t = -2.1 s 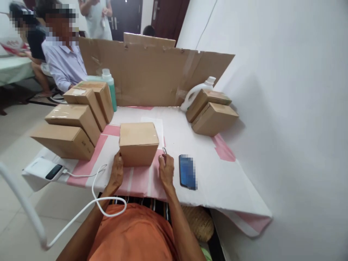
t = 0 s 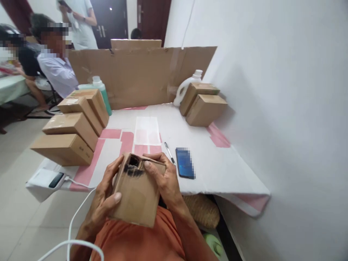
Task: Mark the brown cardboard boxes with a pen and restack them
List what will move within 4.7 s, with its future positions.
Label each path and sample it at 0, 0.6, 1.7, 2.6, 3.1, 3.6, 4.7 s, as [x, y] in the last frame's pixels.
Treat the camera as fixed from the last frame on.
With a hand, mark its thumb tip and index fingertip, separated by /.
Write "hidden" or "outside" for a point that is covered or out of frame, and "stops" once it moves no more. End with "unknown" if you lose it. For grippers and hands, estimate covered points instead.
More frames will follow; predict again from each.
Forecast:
brown cardboard box with black-marked torn corner: [137, 191] [148, 198] [148, 186] [149, 183] [154, 188] [154, 189] [144, 186]
black and clear pen: [170, 153] [170, 153] [168, 149] [189, 165] [198, 178] [204, 184] [161, 157]
right hand: [143, 161]/[144, 158] [143, 173]/[152, 165] [170, 156]/[169, 157] [171, 160]/[165, 156] [165, 170]/[163, 169] [165, 169]/[161, 167] [165, 161]/[171, 159]

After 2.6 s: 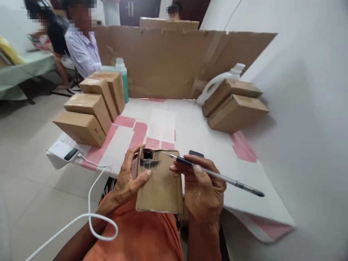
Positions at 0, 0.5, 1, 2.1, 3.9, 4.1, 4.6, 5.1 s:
brown cardboard box with black-marked torn corner: [159, 181] [164, 186] [164, 187] [153, 182] [145, 178] [151, 168] [155, 163] [157, 162]
black and clear pen: [215, 175] [220, 190] [224, 198] [173, 155] hidden [175, 159] stops
smartphone with blue screen: [196, 154] [196, 154] [196, 154] [196, 154] [185, 195] [211, 169] [202, 172] [201, 173]
left hand: [150, 170]/[144, 146] [156, 178]/[151, 149] [156, 178]/[151, 150] [146, 165]/[139, 145] [142, 165]/[138, 145] [141, 154]/[137, 140] [137, 143]/[139, 137] [136, 160]/[140, 155]
right hand: [192, 163]/[185, 157] [182, 172]/[179, 171] [181, 171]/[177, 167] [177, 160]/[182, 160] [213, 190]/[165, 186] [225, 164]/[207, 167] [206, 170]/[205, 172] [160, 182]/[159, 174]

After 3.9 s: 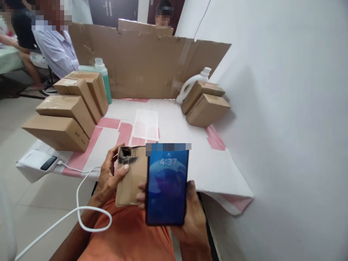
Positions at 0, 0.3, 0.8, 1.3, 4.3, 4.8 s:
brown cardboard box with black-marked torn corner: [132, 176] [137, 165] [141, 160] [143, 159] [109, 98] [109, 98]
brown taped cardboard box with corner hole: [208, 110] [208, 110] [208, 110] [208, 110] [208, 110] [161, 104]
smartphone with blue screen: [167, 185] [191, 159] [184, 163] stops
left hand: [128, 163]/[123, 145] [126, 153]/[122, 140] [122, 143]/[124, 137] [122, 160]/[126, 155] [191, 110]/[182, 106] [158, 105]/[154, 105]
right hand: [189, 176]/[150, 180] [200, 154]/[187, 158] [188, 161]/[187, 163] [148, 178]/[146, 170] [245, 113]/[226, 116] [175, 112]/[171, 111]

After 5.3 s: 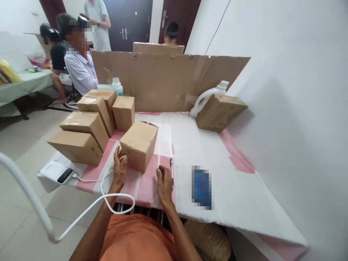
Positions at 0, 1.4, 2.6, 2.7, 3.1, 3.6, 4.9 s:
brown taped cardboard box with corner hole: [139, 145] [150, 161] [152, 172] [156, 184] [155, 217] [162, 213] [169, 210]
black and clear pen: [172, 173] [172, 173] [172, 173] [172, 173] [172, 173] [172, 173] [191, 162]
right hand: [160, 167]/[159, 165] [179, 168]/[171, 154] [172, 177]/[167, 164] [172, 198]/[175, 179] [168, 188]/[175, 170] [161, 200]/[157, 185] [187, 170]/[188, 174]

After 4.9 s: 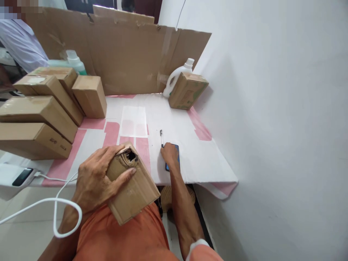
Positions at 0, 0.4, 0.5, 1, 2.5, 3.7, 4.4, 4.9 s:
brown taped cardboard box with corner hole: [132, 184] [132, 184] [133, 185] [131, 186] [132, 186] [128, 190] [113, 181] [119, 163]
black and clear pen: [162, 140] [184, 148] [189, 158] [187, 179] [151, 147] [151, 152] stops
smartphone with blue screen: [173, 157] [173, 157] [173, 157] [173, 157] [173, 157] [174, 180] [141, 206] [174, 158]
left hand: [131, 164]/[125, 149] [134, 165]/[129, 148] [136, 168]/[131, 149] [140, 174]/[133, 154] [135, 173]/[126, 150] [136, 173]/[128, 152] [122, 164]/[126, 149] [118, 144]/[110, 138]
right hand: [159, 148]/[161, 151] [167, 150]/[167, 151] [163, 158]/[164, 155] [146, 168]/[142, 164] [147, 156]/[150, 154] [175, 187]/[161, 170] [165, 195]/[125, 201] [179, 150]/[174, 158]

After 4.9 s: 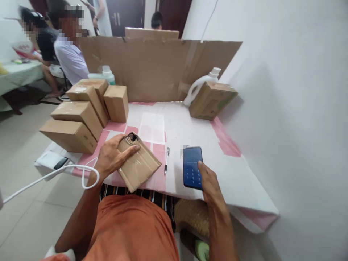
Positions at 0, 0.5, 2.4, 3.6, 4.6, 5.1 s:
brown taped cardboard box with corner hole: [138, 162] [140, 154] [112, 129] [105, 123] stops
brown cardboard box with green print: [212, 100] [212, 100] [212, 100] [212, 100] [152, 111] [140, 131]
left hand: [138, 145]/[131, 139] [124, 135]/[124, 131] unknown
right hand: [198, 159]/[192, 168] [196, 167]/[196, 170] [123, 121]/[122, 121] [247, 103]/[227, 109] [168, 124]/[164, 122] [162, 153]/[159, 152]

